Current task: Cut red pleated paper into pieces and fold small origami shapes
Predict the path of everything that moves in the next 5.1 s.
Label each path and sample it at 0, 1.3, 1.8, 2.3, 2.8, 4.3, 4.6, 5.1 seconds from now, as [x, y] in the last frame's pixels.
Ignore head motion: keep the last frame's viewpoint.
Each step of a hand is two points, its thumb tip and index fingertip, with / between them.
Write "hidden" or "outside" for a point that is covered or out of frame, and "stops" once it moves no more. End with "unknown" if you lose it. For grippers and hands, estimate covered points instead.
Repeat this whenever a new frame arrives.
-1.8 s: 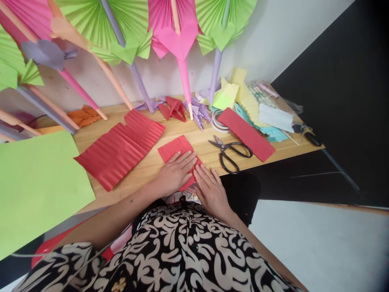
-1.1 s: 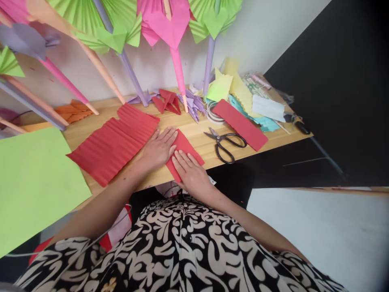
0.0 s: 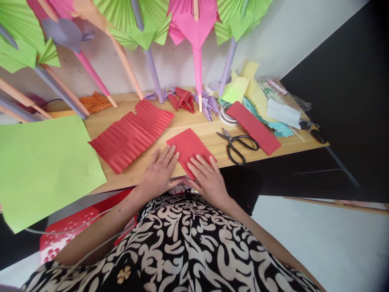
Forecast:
small red paper square: [191, 152] [209, 159] [209, 154] [203, 134] [189, 106] [187, 117] [183, 113] [179, 110]
black-handled scissors: [235, 143] [235, 143] [235, 143] [235, 143] [235, 143] [226, 192] [224, 171] [216, 181]
left hand: [182, 178]/[178, 154] [208, 153]/[202, 161] [182, 135]/[182, 140] [200, 143]/[199, 138] [185, 109]/[186, 107] [183, 112]/[184, 114] [177, 109]/[181, 109] [170, 105]/[178, 106]
right hand: [191, 178]/[186, 164] [241, 161]/[234, 156] [241, 158]/[236, 160] [233, 152]/[224, 149] [234, 163]/[227, 154] [229, 196]/[218, 182] [221, 177]/[217, 160] [216, 191]/[206, 177]

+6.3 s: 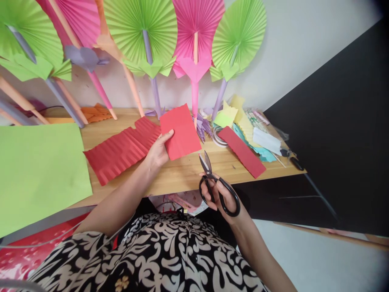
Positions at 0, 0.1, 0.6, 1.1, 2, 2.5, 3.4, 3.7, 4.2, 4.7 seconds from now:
small red paper square: [180, 132] [180, 132] [181, 133] [187, 136] [190, 140] stops
black-handled scissors: [215, 185] [215, 186] [214, 182] [220, 179] [223, 182] [221, 181] [225, 182] [224, 183] stops
left hand: [176, 130]/[177, 127] [175, 130]/[177, 127] [177, 132]/[178, 128] [186, 140]/[186, 132] [189, 146]/[190, 139] [188, 146]/[190, 138] [190, 147]/[189, 133] [190, 147]/[191, 134] [190, 147]/[190, 138] [189, 147]/[189, 138]
right hand: [215, 181]/[201, 177] [215, 181]/[201, 177] [212, 178]/[199, 175] [219, 175]/[203, 172] [226, 173]/[211, 175] [224, 173]/[210, 175] [224, 175]/[209, 173] [224, 175]/[208, 173] [222, 177]/[208, 177] [225, 181]/[210, 181]

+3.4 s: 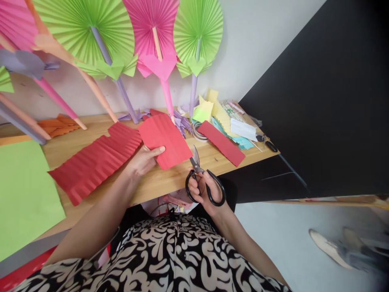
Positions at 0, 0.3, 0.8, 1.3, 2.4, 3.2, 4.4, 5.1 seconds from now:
small red paper square: [165, 140] [166, 141] [166, 142] [165, 142] [168, 141] [166, 145] [170, 151] [171, 150]
left hand: [166, 147]/[166, 133] [166, 147]/[167, 134] [166, 147]/[167, 138] [165, 148]/[166, 138] [167, 150]/[167, 140] [165, 145]/[166, 133] [170, 151]/[169, 142] [171, 151]/[170, 140]
right hand: [202, 171]/[189, 171] [202, 171]/[188, 171] [200, 173]/[188, 174] [202, 176]/[190, 178] [200, 170]/[200, 180] [201, 180]/[195, 157] [205, 172]/[192, 158] [206, 171]/[195, 174]

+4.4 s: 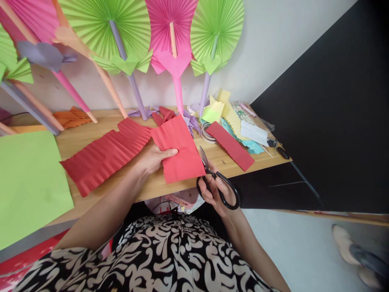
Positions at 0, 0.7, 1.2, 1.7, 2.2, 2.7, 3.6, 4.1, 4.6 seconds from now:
black-handled scissors: [213, 179] [213, 181] [212, 181] [210, 180] [207, 179] [208, 177] [208, 175] stops
right hand: [215, 176]/[200, 159] [215, 174]/[203, 176] [211, 174]/[200, 165] [208, 177]/[202, 159] [207, 174]/[198, 164] [209, 170]/[200, 161] [207, 172]/[201, 164] [210, 167]/[201, 157] [207, 167]/[200, 156]

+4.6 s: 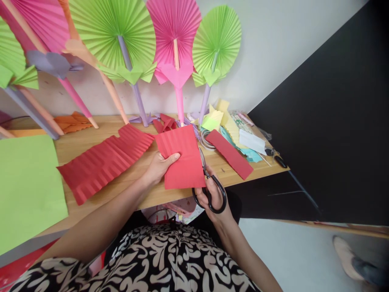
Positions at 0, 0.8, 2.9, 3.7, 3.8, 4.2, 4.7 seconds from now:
small red paper square: [181, 157] [184, 161] [184, 166] [184, 170] stops

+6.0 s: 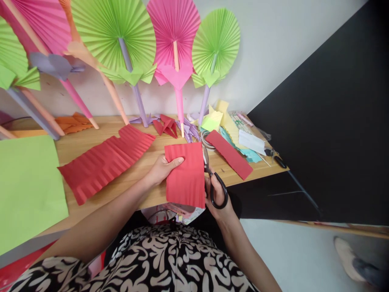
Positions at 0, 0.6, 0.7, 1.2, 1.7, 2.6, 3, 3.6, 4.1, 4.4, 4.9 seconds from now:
small red paper square: [185, 174] [185, 177] [185, 176] [185, 175] [185, 176] [184, 176] [184, 176] [179, 164] [181, 167] [171, 178] [169, 177]
black-handled scissors: [211, 178] [212, 179] [212, 179] [210, 177] [210, 177] [211, 177] [216, 173] [210, 168] [214, 170] stops
left hand: [185, 157]/[183, 158] [187, 159]/[183, 160] [186, 159]/[183, 159] [186, 159]/[186, 157] [186, 159]/[185, 159] [186, 160]/[185, 158] [185, 160]/[185, 158] [176, 151]/[176, 149] [182, 156]/[178, 155] [148, 166]/[147, 166] [167, 205]/[169, 187]
right hand: [208, 173]/[200, 164] [210, 172]/[201, 162] [211, 171]/[202, 162] [210, 170]/[200, 161] [209, 172]/[202, 164] [211, 172]/[203, 162] [216, 171]/[210, 165] [212, 167]/[207, 158] [187, 166]/[187, 157] [178, 173]/[176, 158] [155, 204]/[154, 181]

